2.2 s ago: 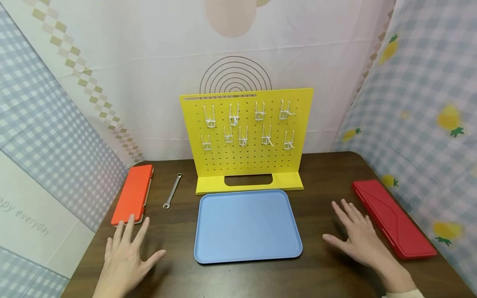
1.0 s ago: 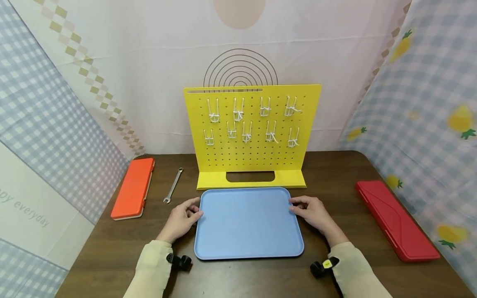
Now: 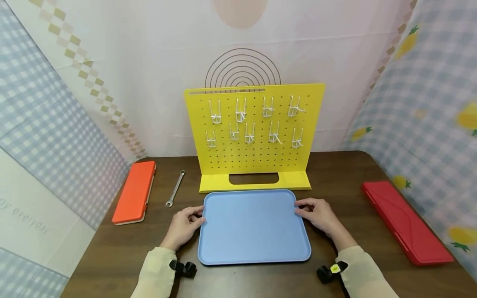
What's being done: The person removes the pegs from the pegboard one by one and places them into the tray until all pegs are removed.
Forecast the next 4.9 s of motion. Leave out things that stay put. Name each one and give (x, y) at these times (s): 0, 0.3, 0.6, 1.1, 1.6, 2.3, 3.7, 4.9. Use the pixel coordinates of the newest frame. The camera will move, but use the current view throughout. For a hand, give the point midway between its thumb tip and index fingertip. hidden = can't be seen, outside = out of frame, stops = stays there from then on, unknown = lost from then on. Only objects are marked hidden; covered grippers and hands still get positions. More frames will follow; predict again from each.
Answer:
white wire peg hook: (211, 142) (211, 142) (211, 142) (211, 142) (211, 141) (211, 141) (232, 156) (282, 203)
left hand: (207, 213) (207, 209) (206, 182) (212, 143) (215, 139) (215, 138) (236, 159) (287, 192)

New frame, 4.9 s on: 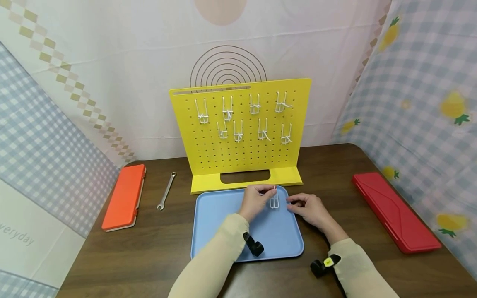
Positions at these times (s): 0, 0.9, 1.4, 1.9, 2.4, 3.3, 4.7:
left hand: (278, 189) (281, 192) (281, 193) (280, 193) (257, 170) (221, 131) (226, 133)

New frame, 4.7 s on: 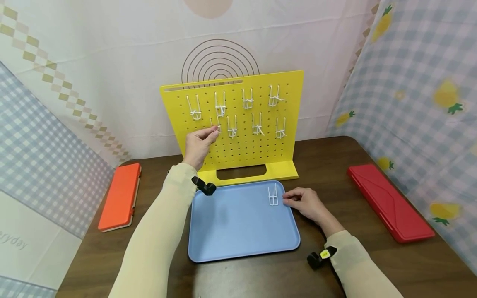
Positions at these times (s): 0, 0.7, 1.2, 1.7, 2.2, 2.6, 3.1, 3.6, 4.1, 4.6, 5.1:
white wire peg hook: (216, 127) (223, 154) (236, 181) (256, 201) (276, 218) (280, 222) stops
left hand: (220, 129) (224, 154) (236, 176) (260, 191) (282, 208) (287, 213) (286, 216) (286, 216) (283, 214) (230, 166) (195, 121)

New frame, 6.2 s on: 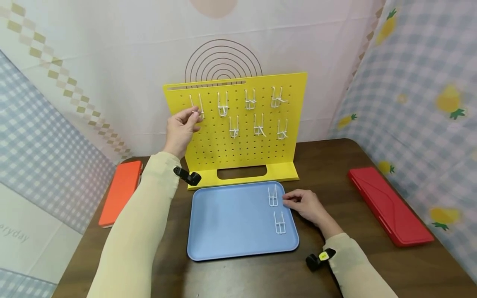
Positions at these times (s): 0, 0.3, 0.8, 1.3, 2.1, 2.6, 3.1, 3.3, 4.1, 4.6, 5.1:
white wire peg hook: (198, 108) (197, 108) (199, 109) (211, 139) (234, 188) (250, 201) (257, 201) stops
left hand: (199, 110) (200, 110) (196, 109) (208, 138) (234, 176) (253, 189) (261, 190) (260, 190) (261, 191) (257, 186) (240, 157)

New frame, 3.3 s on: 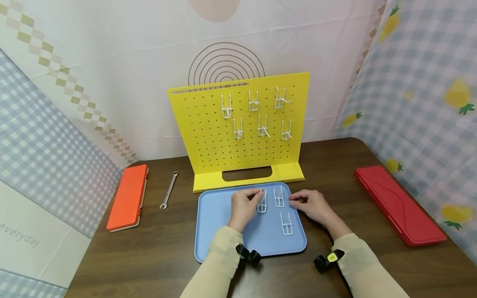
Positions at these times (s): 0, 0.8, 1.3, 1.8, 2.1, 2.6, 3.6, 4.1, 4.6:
white wire peg hook: (238, 131) (238, 131) (238, 131) (238, 131) (238, 131) (238, 131) (238, 130) (238, 129) (231, 150)
left hand: (265, 191) (266, 193) (262, 187) (244, 159) (240, 145) (244, 132) (244, 132) (242, 132) (234, 156)

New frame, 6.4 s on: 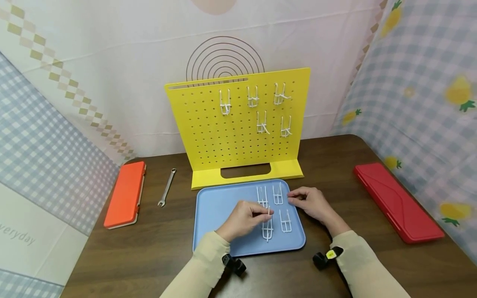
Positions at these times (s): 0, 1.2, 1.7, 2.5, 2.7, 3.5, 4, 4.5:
left hand: (273, 215) (274, 219) (262, 210) (217, 123) (225, 110) (235, 108) (233, 107) (232, 114)

